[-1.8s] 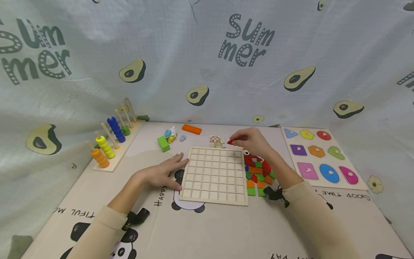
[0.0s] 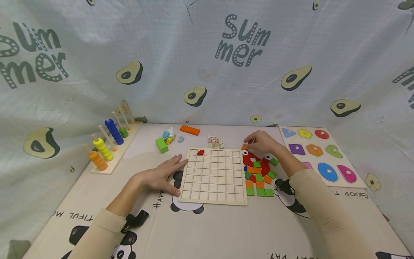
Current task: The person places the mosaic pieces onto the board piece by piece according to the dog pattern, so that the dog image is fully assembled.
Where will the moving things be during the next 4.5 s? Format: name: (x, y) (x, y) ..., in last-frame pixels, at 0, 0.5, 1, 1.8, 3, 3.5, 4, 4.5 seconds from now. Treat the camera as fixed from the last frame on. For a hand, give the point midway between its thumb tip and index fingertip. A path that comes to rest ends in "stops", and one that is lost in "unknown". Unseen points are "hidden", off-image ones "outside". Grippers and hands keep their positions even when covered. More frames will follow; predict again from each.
orange square mosaic piece: (245, 147) (246, 147) (213, 144) (207, 153) stops
red quarter-circle mosaic piece: (251, 155) (251, 155) (251, 155) (251, 155) (251, 155) (238, 146) (213, 152) (214, 153)
right hand: (241, 145) (243, 146) (210, 143) (204, 151) (248, 155) (234, 148) (210, 154) (210, 154)

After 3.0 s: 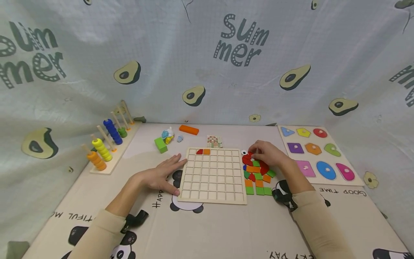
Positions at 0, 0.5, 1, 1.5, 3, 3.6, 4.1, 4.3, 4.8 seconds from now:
red quarter-circle mosaic piece: (250, 155) (237, 145) (212, 151) stops
red quarter-circle mosaic piece: (245, 158) (245, 158) hidden hidden (247, 158) (249, 153) (207, 150) (195, 153) (191, 158)
right hand: (247, 154) (233, 147) (209, 154) (209, 154) (244, 158) (244, 153) (205, 150) (192, 154) (189, 159)

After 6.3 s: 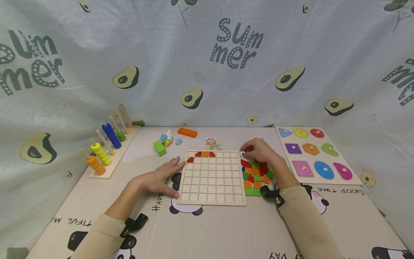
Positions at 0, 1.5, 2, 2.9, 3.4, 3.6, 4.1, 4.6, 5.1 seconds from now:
white eye mosaic piece: (243, 153) (197, 159) stops
red triangle mosaic piece: (256, 160) (256, 160) (256, 160) hidden hidden (256, 160) (250, 150) (221, 146) (205, 158)
right hand: (239, 153) (194, 158) (193, 161) (226, 147) (249, 156) (252, 159) (247, 150) (219, 146) (203, 159)

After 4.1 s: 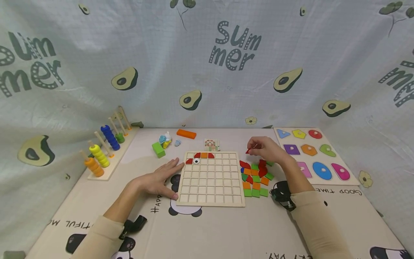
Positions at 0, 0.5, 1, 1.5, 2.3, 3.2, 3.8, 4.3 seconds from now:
red triangle mosaic piece: (248, 151) (220, 148) (204, 159) stops
white eye mosaic piece: (264, 157) (264, 157) (264, 157) (264, 157) hidden (264, 156) (255, 150) (217, 155)
right hand: (246, 151) (217, 148) (202, 160) (201, 162) (234, 150) (260, 156) (249, 151) (213, 156)

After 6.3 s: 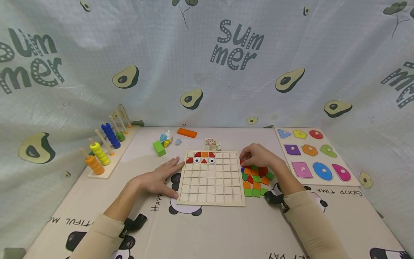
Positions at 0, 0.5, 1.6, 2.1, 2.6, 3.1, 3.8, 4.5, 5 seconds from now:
red quarter-circle mosaic piece: (243, 163) (245, 160) (219, 158) stops
green square mosaic piece: hidden hidden hidden hidden hidden hidden (255, 163) (241, 149) (196, 162)
right hand: (238, 163) (239, 161) (213, 163) (213, 163) (213, 162) (215, 163) (250, 163) (238, 150) (195, 162)

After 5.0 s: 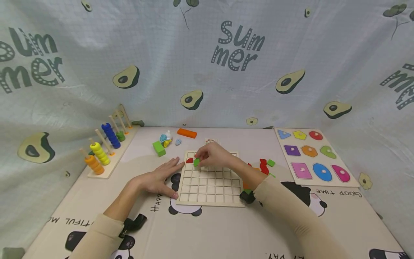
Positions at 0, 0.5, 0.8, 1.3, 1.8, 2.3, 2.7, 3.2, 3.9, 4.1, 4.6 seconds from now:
green square mosaic piece: (196, 163) (189, 166) stops
red quarter-circle mosaic piece: (263, 161) (263, 161) (263, 161) (263, 161) (263, 160) (263, 160) (263, 157) (238, 153) (197, 164) stops
right hand: (195, 162) (186, 168) (186, 168) (212, 153) (253, 157) (258, 161) (259, 159) (234, 153) (194, 166) stops

